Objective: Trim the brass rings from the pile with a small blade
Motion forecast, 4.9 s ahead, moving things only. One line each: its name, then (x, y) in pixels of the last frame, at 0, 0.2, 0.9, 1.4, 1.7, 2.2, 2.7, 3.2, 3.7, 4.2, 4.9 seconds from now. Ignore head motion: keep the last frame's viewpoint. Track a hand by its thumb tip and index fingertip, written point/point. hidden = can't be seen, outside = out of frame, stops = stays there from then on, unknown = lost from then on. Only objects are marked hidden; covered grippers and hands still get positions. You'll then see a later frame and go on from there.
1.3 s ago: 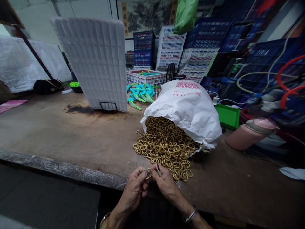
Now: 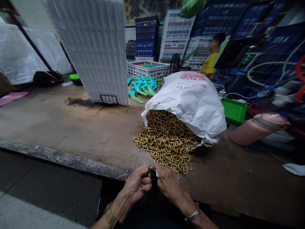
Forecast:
small blade with white-wrapped handle: (154, 173) (155, 173) (191, 166) (193, 169) (174, 169) (167, 171) (168, 169) (161, 177) (161, 162) (150, 157) (159, 162)
handful of brass rings: hidden hidden (151, 188) (153, 191) (148, 180) hidden hidden hidden (144, 188) (140, 181) hidden
brass ring: hidden hidden hidden hidden (162, 173) (155, 177) (157, 174) (157, 170) hidden hidden hidden
left hand: (151, 168)/(147, 170) (151, 169)/(145, 170) (156, 176)/(157, 179) (160, 175)/(159, 179) (159, 177)/(159, 171) (158, 174)/(156, 182) (157, 172)/(158, 181) (157, 170)/(156, 180) (150, 172)/(152, 181) (144, 167)/(145, 171) (150, 160)/(149, 163)
right hand: (161, 175)/(154, 174) (160, 172)/(155, 172) (192, 166)/(191, 165) (187, 165)/(186, 167) (164, 172)/(165, 173) (157, 169)/(160, 177) (159, 165)/(158, 175) (166, 184)/(158, 177) (168, 167)/(161, 159) (158, 159)/(153, 156) (152, 160)/(153, 168)

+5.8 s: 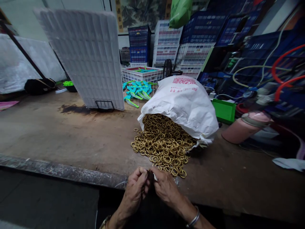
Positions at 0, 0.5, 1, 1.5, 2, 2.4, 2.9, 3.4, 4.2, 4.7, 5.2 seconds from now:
small blade with white-wrapped handle: (152, 176) (151, 177) (150, 179) (154, 161) (154, 160) (151, 161) (158, 163) (157, 164) (150, 173) (151, 168) (150, 162)
left hand: (146, 171)/(146, 178) (146, 173)/(144, 181) (146, 177)/(145, 188) (141, 173)/(145, 180) (140, 171)/(141, 175) (143, 171)/(140, 177) (146, 164)/(147, 169) (147, 168)/(147, 176) (146, 169)/(146, 175) (148, 174)/(147, 181) (139, 170)/(142, 174)
right hand: (157, 181)/(150, 179) (157, 183)/(148, 179) (155, 181)/(149, 180) (159, 164)/(155, 157) (160, 164)/(153, 156) (158, 164)/(152, 160) (149, 164)/(150, 166) (149, 164)/(150, 170) (156, 175)/(149, 174) (159, 171)/(153, 169) (155, 163)/(152, 161)

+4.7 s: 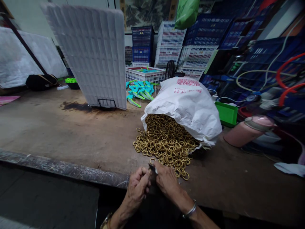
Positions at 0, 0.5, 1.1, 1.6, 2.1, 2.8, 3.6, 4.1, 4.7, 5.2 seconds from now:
small blade with white-wrapped handle: (153, 169) (153, 162) (152, 162) (158, 166) (158, 166) (153, 164) (149, 157) (159, 159) (159, 161) (157, 165)
brass ring: hidden hidden hidden hidden hidden hidden hidden (156, 168) (149, 167) (148, 168)
left hand: (151, 174)/(150, 181) (142, 170)/(145, 174) (144, 166)/(143, 169) (147, 167)/(146, 174) (149, 169)/(149, 175) (148, 174)/(148, 182) (138, 168)/(139, 172) (142, 163)/(143, 162) (148, 164)/(148, 170) (149, 167)/(148, 173)
right hand: (161, 171)/(155, 169) (157, 164)/(155, 161) (157, 165)/(153, 162) (150, 165)/(152, 169) (154, 166)/(152, 170) (160, 170)/(153, 165) (157, 158)/(153, 157) (154, 158)/(153, 160) (151, 160)/(152, 169) (150, 164)/(151, 169)

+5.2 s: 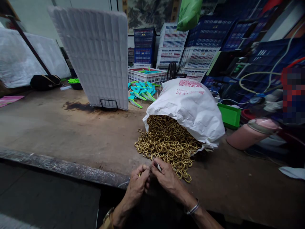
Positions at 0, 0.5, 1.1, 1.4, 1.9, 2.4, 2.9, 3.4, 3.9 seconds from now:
small blade with white-wrapped handle: (158, 167) (159, 165) (152, 173) (153, 166) (145, 157) (156, 166) (156, 170) (158, 163) (160, 168)
brass ring: (150, 169) (149, 170) (147, 172) (148, 176) hidden hidden hidden hidden hidden
brass ring: hidden hidden hidden hidden hidden (149, 169) (148, 175) (150, 172) (151, 173)
left hand: (151, 168)/(150, 174) (147, 169)/(145, 176) (147, 170)/(145, 177) (146, 177)/(144, 184) (137, 173)/(140, 171) (140, 169)/(140, 168) (147, 171)/(146, 172) (149, 171)/(149, 175) (153, 174)/(151, 178)
right hand: (152, 166)/(153, 170) (152, 165)/(153, 171) (157, 177)/(149, 175) (160, 170)/(153, 166) (152, 159)/(149, 158) (150, 165)/(152, 171) (148, 173)/(152, 179) (151, 166)/(154, 175) (153, 168)/(155, 174)

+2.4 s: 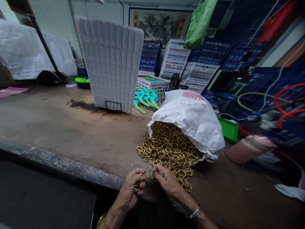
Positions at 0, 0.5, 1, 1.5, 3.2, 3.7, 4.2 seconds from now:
small blade with white-wrapped handle: (160, 172) (160, 176) (162, 168) (163, 174) (153, 166) (163, 174) (160, 175)
brass ring: hidden hidden hidden hidden hidden (154, 175) (150, 179)
left hand: (144, 173)/(143, 172) (151, 175)/(149, 177) (153, 175)/(152, 180) (157, 179)/(154, 183) unknown
right hand: (154, 170)/(155, 176) (152, 177)/(155, 184) (154, 171)/(156, 181) (156, 173)/(157, 180) (158, 167)/(156, 164) (157, 172)/(158, 176) (152, 175)/(155, 181)

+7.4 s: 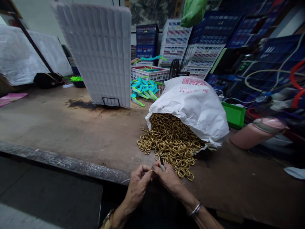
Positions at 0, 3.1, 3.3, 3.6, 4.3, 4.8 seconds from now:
small blade with white-wrapped handle: (162, 164) hidden (176, 173) (175, 172) (163, 180) (161, 172)
brass ring: (151, 171) hidden hidden (166, 175) (159, 175) (160, 187)

